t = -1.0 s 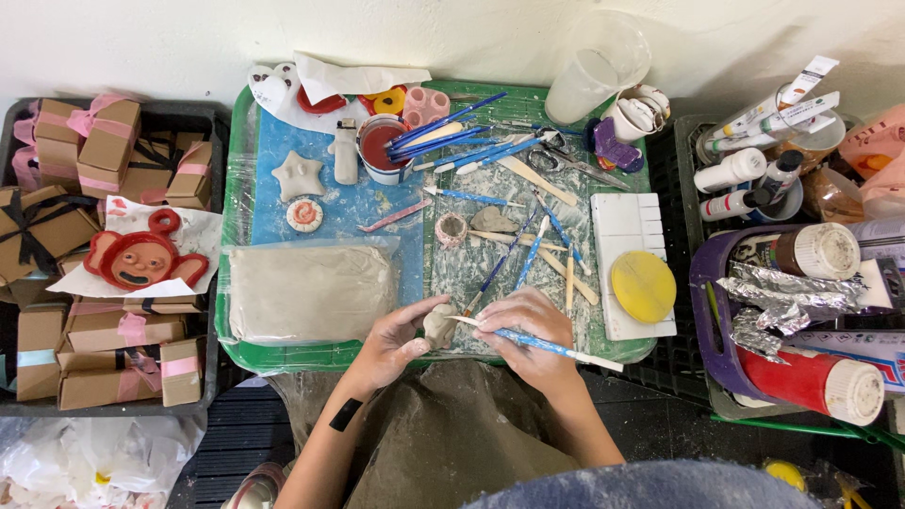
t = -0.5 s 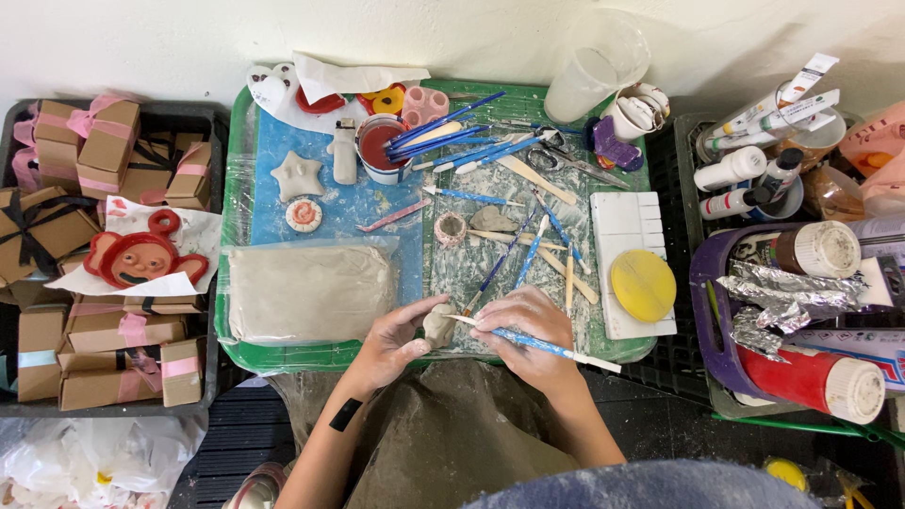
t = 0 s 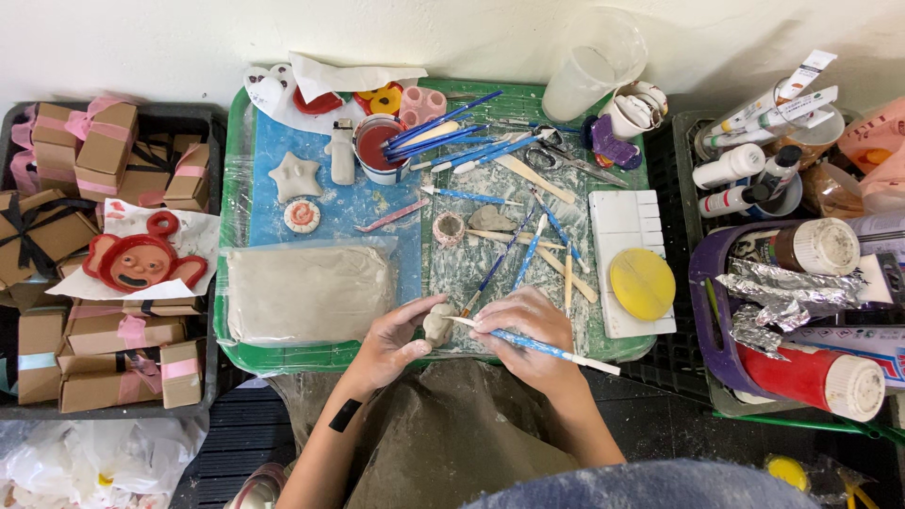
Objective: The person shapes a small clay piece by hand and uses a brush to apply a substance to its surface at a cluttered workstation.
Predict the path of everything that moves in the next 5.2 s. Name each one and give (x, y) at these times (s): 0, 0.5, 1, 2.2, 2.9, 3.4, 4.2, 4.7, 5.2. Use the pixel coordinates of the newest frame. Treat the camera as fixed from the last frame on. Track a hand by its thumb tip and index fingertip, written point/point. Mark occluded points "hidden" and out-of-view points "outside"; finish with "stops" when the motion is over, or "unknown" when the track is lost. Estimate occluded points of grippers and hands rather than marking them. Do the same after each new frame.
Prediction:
small gray clay piece: (438, 325) (440, 326) (441, 325) (436, 321) (436, 320) (437, 321) (441, 305) (445, 306) (447, 309)
blue sculpting tool with white ends: (532, 344) (531, 348) (538, 343) (523, 346) (519, 354) (527, 325) (532, 340) (526, 325) (531, 324)
left hand: (432, 347)/(442, 298) (437, 356)/(442, 303) (440, 357)/(443, 304) (429, 340)/(441, 294) (426, 340)/(440, 294) (428, 337)/(442, 295) (455, 329)/(436, 285) stops

